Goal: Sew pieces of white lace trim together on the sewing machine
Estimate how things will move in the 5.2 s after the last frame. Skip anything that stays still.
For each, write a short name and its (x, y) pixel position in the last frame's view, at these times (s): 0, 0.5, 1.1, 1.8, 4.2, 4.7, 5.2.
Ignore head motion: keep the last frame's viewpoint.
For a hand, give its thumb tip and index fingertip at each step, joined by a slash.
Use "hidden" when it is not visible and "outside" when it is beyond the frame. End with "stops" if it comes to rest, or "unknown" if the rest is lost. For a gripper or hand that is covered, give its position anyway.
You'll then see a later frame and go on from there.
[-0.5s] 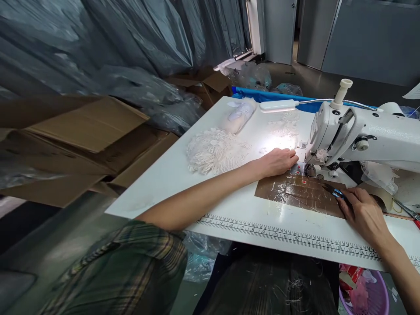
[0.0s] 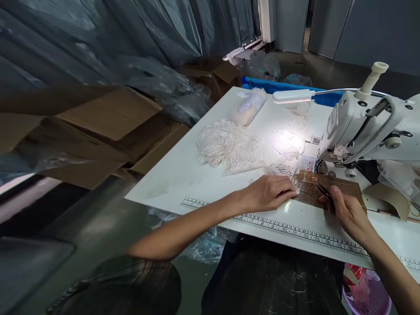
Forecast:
blue thread snips: (327, 195) (310, 181) (293, 192) hidden (358, 197) stops
white lace piece: (287, 178) (283, 200) (267, 204) (266, 210) stops
white lace piece: (287, 157) (282, 169) (281, 168) (292, 169) (293, 175) (293, 175) (292, 182)
left hand: (296, 192)/(293, 196) (293, 209)/(296, 212) (296, 218)/(297, 215) (304, 176)/(295, 173) (308, 144)/(309, 148) (301, 132)/(300, 138) (310, 167)/(307, 169)
right hand: (329, 187)/(329, 213) (311, 177)/(317, 198) (296, 187)/(311, 204) (344, 186)/(348, 184) unknown

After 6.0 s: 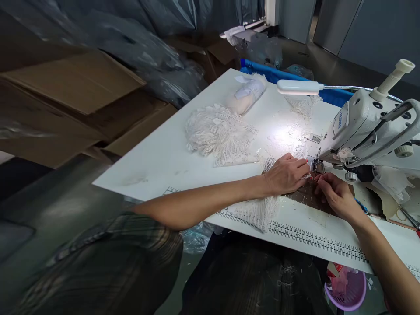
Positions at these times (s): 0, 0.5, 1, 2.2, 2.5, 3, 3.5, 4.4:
left hand: (309, 176)/(304, 174) (308, 173)/(305, 174) (306, 173)/(303, 177) (308, 174)/(302, 175) (307, 172)/(302, 175) (312, 190)/(305, 177) (304, 175)/(306, 170) (308, 164)/(310, 158)
right hand: (317, 179)/(316, 186) (308, 186)/(311, 181) (323, 174)/(324, 179) (313, 194)/(312, 196) (314, 179)/(310, 180) (321, 185)/(312, 185) (315, 189)/(303, 180) (316, 184)/(311, 172)

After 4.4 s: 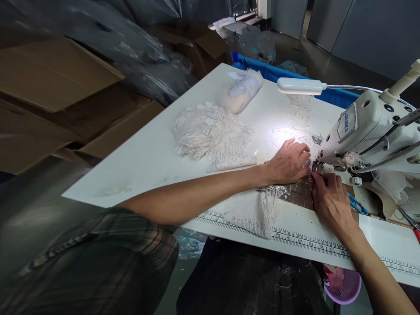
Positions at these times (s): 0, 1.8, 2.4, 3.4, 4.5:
white lace piece: (257, 213) (272, 204) (293, 189) stops
white lace piece: (285, 173) (306, 152) stops
left hand: (309, 166)/(310, 159) (283, 199)/(278, 182) (299, 190)/(293, 186) (304, 185)/(304, 169) (304, 191)/(305, 175)
right hand: (316, 186)/(312, 173) (314, 230)/(305, 225) (318, 188)/(313, 192) (310, 190)/(303, 183) (312, 180)/(313, 182)

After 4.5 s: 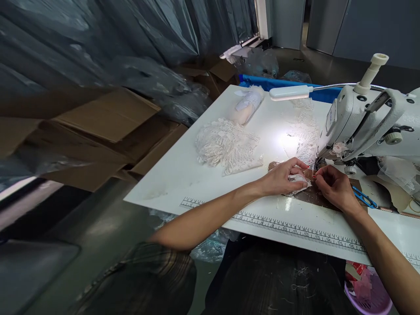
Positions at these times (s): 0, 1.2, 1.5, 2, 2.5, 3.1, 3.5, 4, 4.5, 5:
left hand: (306, 186)/(307, 171) (310, 184)/(310, 171) (310, 184)/(310, 171) (310, 187)/(310, 175) (310, 184)/(311, 175) (309, 183)/(308, 183) (309, 182)/(302, 180) (304, 188)/(310, 165) (307, 178)/(305, 164) (306, 185)/(309, 168)
right hand: (314, 175)/(316, 178) (310, 184)/(311, 181) (308, 181)/(313, 186) (312, 177)/(314, 181) (311, 181)/(316, 184) (322, 173)/(325, 177) (306, 188)/(310, 191) (329, 187)/(333, 184) (304, 184)/(304, 186) (320, 178)/(320, 181)

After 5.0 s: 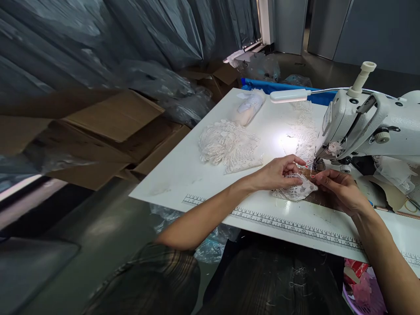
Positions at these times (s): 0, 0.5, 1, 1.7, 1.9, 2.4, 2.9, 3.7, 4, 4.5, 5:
white lace piece: (297, 187) (299, 197) (295, 185) (296, 196) (297, 198) (296, 202) (299, 204) (295, 203) (294, 204) (296, 206) (291, 205)
left hand: (304, 184)/(307, 168) (313, 192)/(306, 198) (307, 169)/(303, 165) (304, 183)/(301, 185) (312, 187)/(307, 181) (309, 198)/(313, 171) (309, 199)/(316, 172) (306, 194)/(305, 196) (303, 195)/(303, 199) (304, 209)/(299, 212) (306, 201)/(310, 174)
right hand: (316, 176)/(317, 180) (315, 185)/(317, 193) (295, 286)/(301, 283) (306, 194)/(306, 197) (305, 193)/(308, 196) (312, 198)/(310, 198) (310, 188)/(310, 196) (309, 194)/(308, 195) (311, 194)/(313, 199) (302, 207)/(306, 211) (317, 193)/(314, 191)

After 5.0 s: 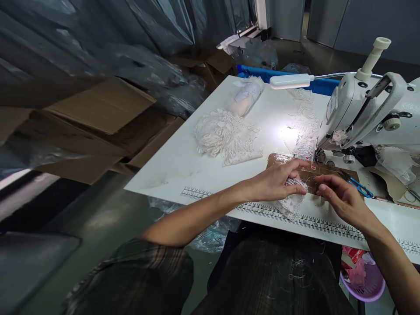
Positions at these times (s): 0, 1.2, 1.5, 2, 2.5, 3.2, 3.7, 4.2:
white lace piece: (291, 196) (299, 175) (286, 176) (292, 174) (303, 172) stops
white lace piece: (305, 143) (305, 143) (305, 143) (306, 133) stops
left hand: (308, 192)/(311, 166) (311, 190)/(304, 182) (308, 146)/(308, 147) (307, 138)/(314, 138) (305, 181)/(312, 168) (305, 169)/(309, 168) (305, 172)/(309, 171) (305, 172)/(308, 171)
right hand: (318, 184)/(315, 183) (340, 186)/(335, 186) (308, 188)/(300, 178) (327, 174)/(320, 170) (318, 168)/(320, 170) (321, 172)/(327, 177) (325, 213)/(332, 227) (315, 168)/(321, 171)

